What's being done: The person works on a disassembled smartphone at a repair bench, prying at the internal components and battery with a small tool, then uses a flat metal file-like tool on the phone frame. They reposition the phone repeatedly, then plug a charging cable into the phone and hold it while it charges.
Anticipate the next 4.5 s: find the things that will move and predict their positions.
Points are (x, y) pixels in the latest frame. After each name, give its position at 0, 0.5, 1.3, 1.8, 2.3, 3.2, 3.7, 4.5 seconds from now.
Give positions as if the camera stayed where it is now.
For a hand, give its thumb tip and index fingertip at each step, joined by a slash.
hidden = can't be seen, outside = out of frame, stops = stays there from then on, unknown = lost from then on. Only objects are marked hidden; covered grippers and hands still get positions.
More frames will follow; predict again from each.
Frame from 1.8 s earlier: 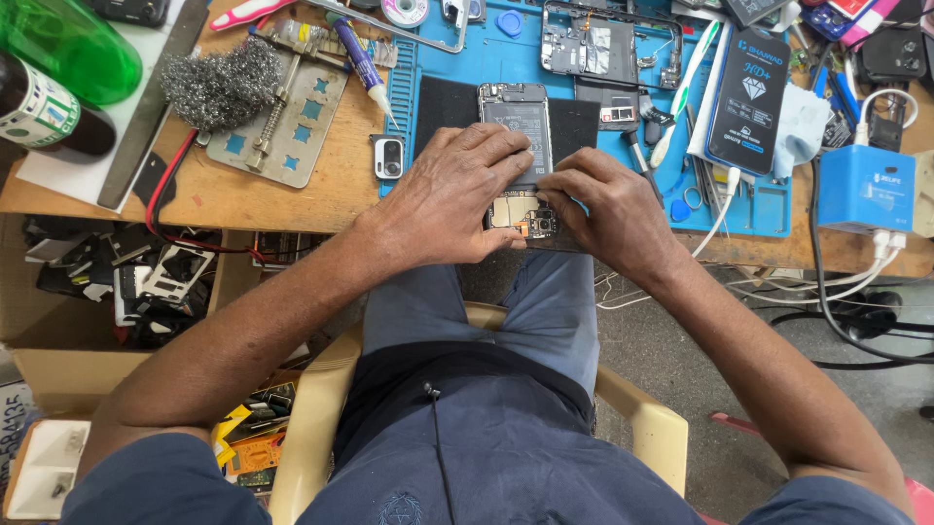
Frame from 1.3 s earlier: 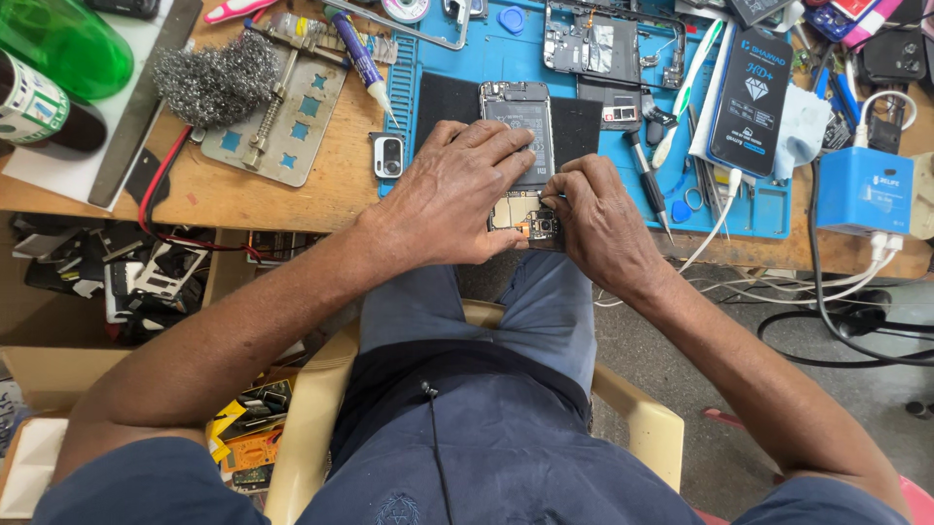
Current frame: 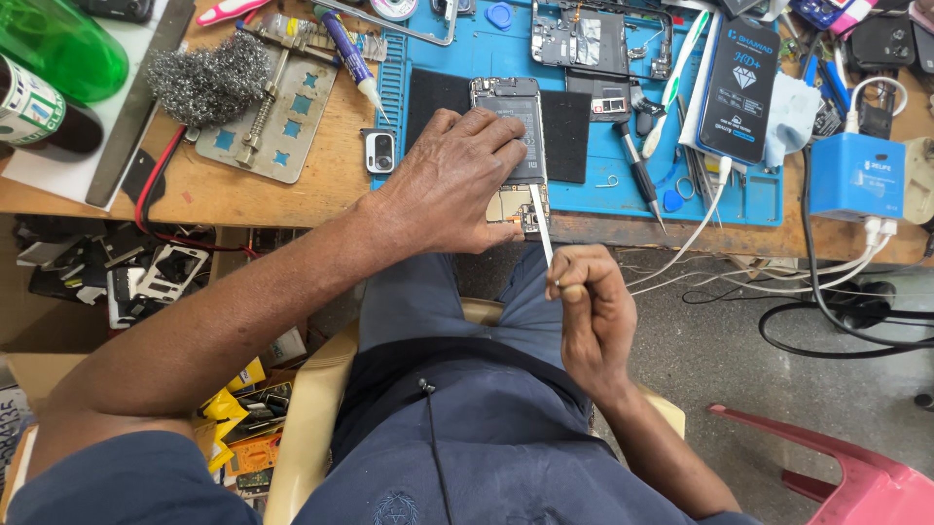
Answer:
white adhesive pull strip: (541, 226) (563, 294) (583, 299) (550, 231) (553, 232) (575, 338) (545, 336) (509, 335)
left hand: (513, 238)/(511, 152) (512, 239)/(512, 154) (515, 249)/(514, 158) (516, 247)/(514, 157) (515, 245)/(514, 156) (517, 248)/(520, 159) (515, 247)/(519, 160) (506, 350)/(518, 322)
right hand: (567, 284)/(564, 280) (613, 415)/(609, 415) (709, 413)/(687, 418) (560, 278)/(562, 266) (636, 270)/(609, 291) (652, 507)/(625, 511) outside (502, 353)/(513, 332)

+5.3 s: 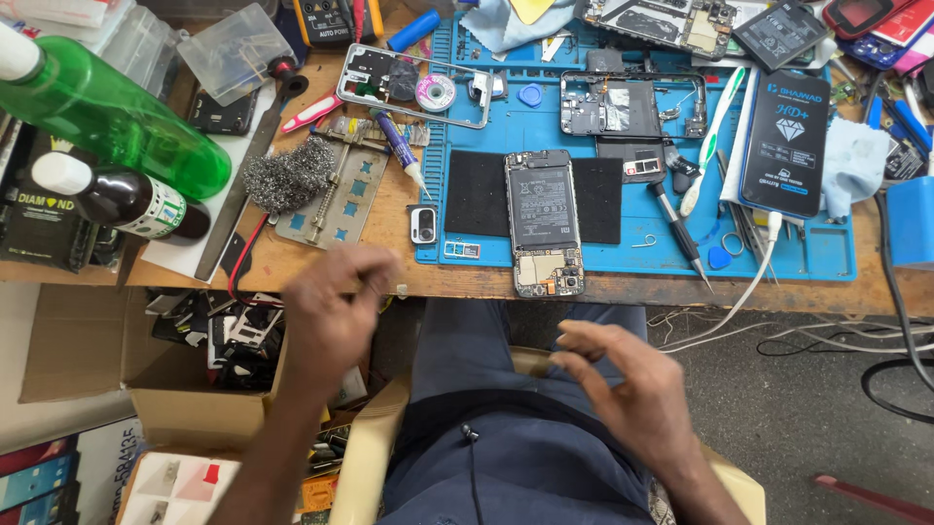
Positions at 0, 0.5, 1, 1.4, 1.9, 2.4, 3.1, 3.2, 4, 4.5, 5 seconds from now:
white adhesive pull strip: (443, 266) (375, 184) (383, 195) stops
left hand: (391, 268)/(387, 260) (352, 197)/(373, 175) (503, 272)/(523, 234) (507, 295)/(508, 252) (511, 304)/(505, 246) (510, 304)/(504, 251) (510, 304)/(499, 242) (512, 304)/(499, 228) (520, 311)/(509, 217) (523, 311)/(511, 227) (525, 309)/(514, 227)
right hand: (561, 363)/(569, 323) (602, 325)/(613, 301) (571, 272)/(563, 245) (533, 255)/(510, 215) (534, 255)/(507, 207) (541, 247)/(517, 198) (531, 253)/(497, 203) (529, 248)/(495, 205) (528, 253)/(532, 243) (542, 274)/(538, 258) (552, 261)/(553, 248)

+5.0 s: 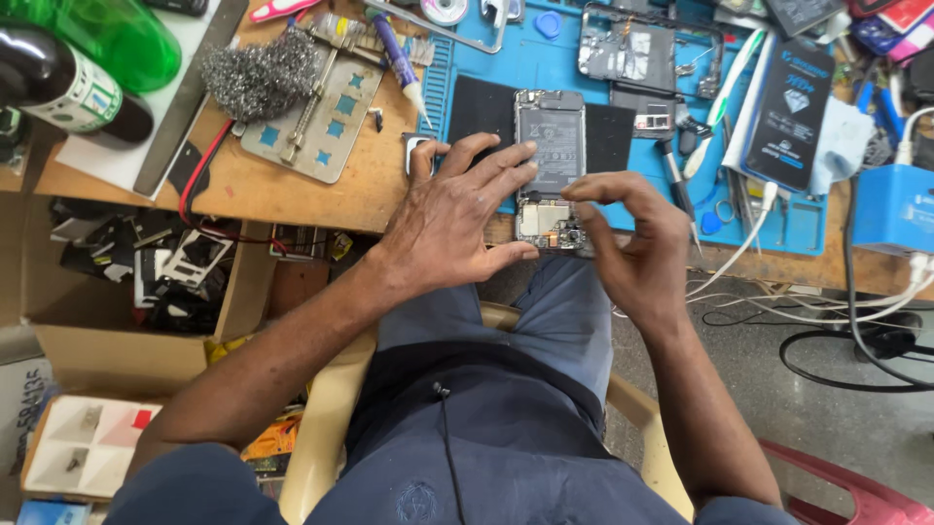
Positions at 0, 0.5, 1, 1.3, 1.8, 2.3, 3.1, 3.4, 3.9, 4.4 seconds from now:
white adhesive pull strip: hidden (544, 209) (537, 215) (542, 233) (567, 282) (597, 332) (585, 274) (565, 278) (590, 338) (604, 415)
left hand: (533, 257)/(531, 167) (531, 259)/(527, 146) (532, 259)/(526, 150) (535, 258)/(527, 151) (535, 262)/(530, 152) (534, 263)/(532, 156) (538, 264)/(533, 159) (538, 260)/(534, 156) (539, 263)/(536, 158) (539, 267)/(535, 163)
right hand: (574, 206)/(577, 193) (543, 208)/(551, 197) (555, 224)/(557, 225) (567, 273)/(572, 283) (600, 403)/(621, 427) (652, 467)/(645, 461) (606, 330)/(598, 326) (643, 333)/(619, 362) outside outside

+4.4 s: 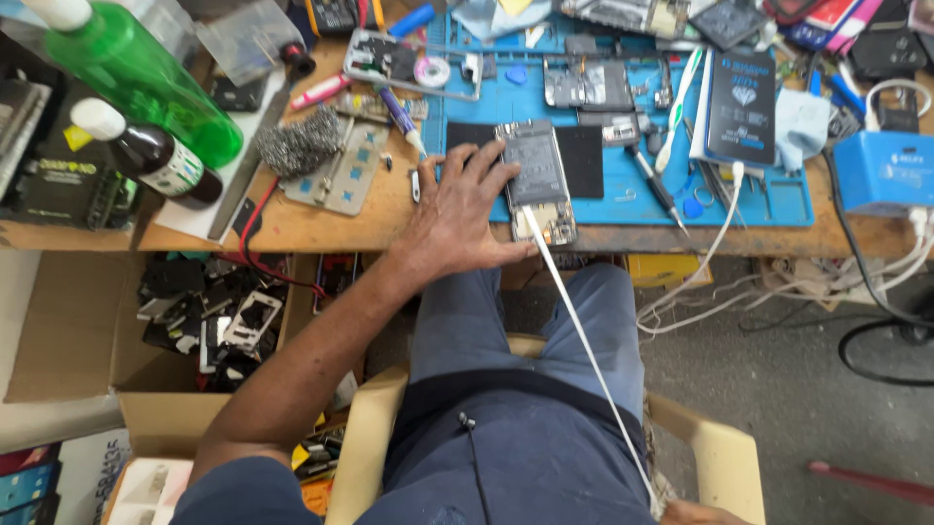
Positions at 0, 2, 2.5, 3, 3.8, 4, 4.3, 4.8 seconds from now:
opened smartphone with silver battery bay: (536, 182) (541, 171) (541, 171) (541, 171) (541, 171) (541, 171) (542, 172) (472, 104)
black phone battery: (534, 168) (534, 168) (534, 168) (535, 165) (595, 95) (673, 112) (648, 142) (580, 167)
left hand: (529, 255)/(512, 169) (505, 206)/(514, 183) (499, 195)/(525, 171) (517, 193)/(525, 190) (501, 84)/(511, 75) (546, 249)/(555, 181) (536, 246)/(555, 200) (415, 133)/(433, 110)
right hand: outside (753, 366)/(817, 308) unknown

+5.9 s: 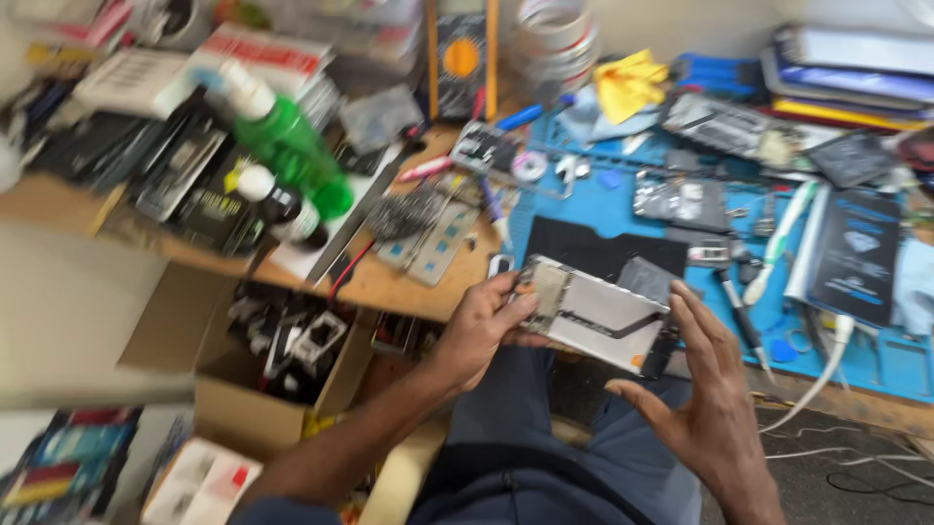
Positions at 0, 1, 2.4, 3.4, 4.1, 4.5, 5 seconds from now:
opened smartphone with silver battery bay: (595, 316) (640, 291) (649, 104) stops
black phone battery: (649, 281) (649, 281) (649, 281) (649, 281) (669, 293) (651, 259) (624, 266)
opened smartphone with black-patterned battery bay: (730, 128) (730, 128) (737, 126) (607, 267) (577, 227) (606, 242) (616, 247)
left hand: (530, 299)/(547, 289) (535, 294)/(534, 238) (530, 275)/(515, 224) (571, 265)/(599, 261) (567, 279)/(563, 223) (588, 273)/(593, 237) (596, 279)/(601, 244)
right hand: (616, 390)/(676, 297) (651, 357)/(711, 280) (725, 168)/(759, 88) (665, 287)/(617, 186) (682, 293)/(684, 272) (682, 274)/(682, 241) (641, 280)/(645, 245)

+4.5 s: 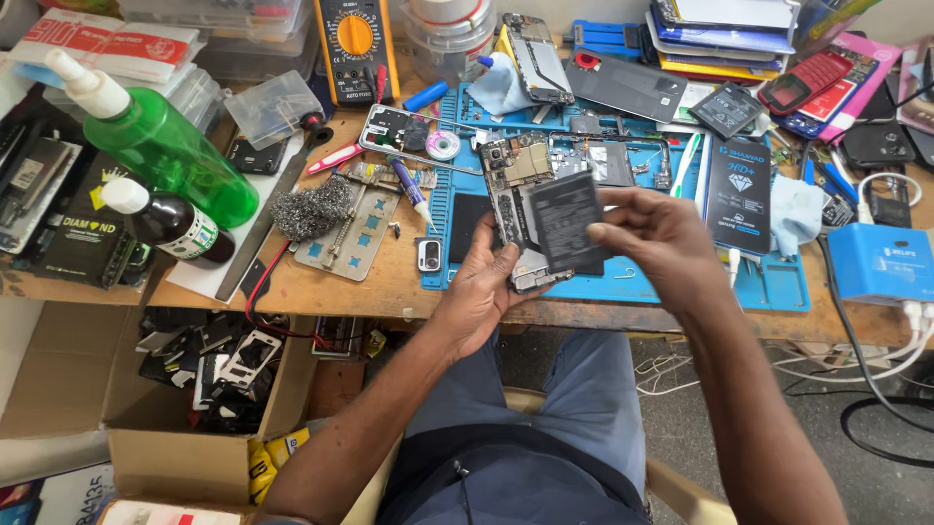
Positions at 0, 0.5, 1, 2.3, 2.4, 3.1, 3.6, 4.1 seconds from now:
black phone battery: (569, 222) (545, 232) (541, 244) (544, 249) (542, 249) (535, 247) (562, 214) (541, 233)
opened smartphone with black-patterned battery bay: (525, 211) (535, 216) (538, 226) (540, 234) (539, 234) (529, 230) (547, 211) (528, 234)
left hand: (512, 245)/(513, 208) (521, 249)/(522, 214) (534, 259)/(535, 217) (545, 268)/(536, 220) (544, 269)/(535, 220) (534, 258)/(528, 215) (437, 231)/(412, 172) (480, 271)/(486, 232)
right hand: (598, 232)/(594, 200) (562, 243)/(562, 209) (566, 246)/(569, 224) (567, 234)/(570, 198) (564, 232)/(565, 199) (552, 239)/(566, 197) (580, 266)/(577, 177) (562, 273)/(548, 201)

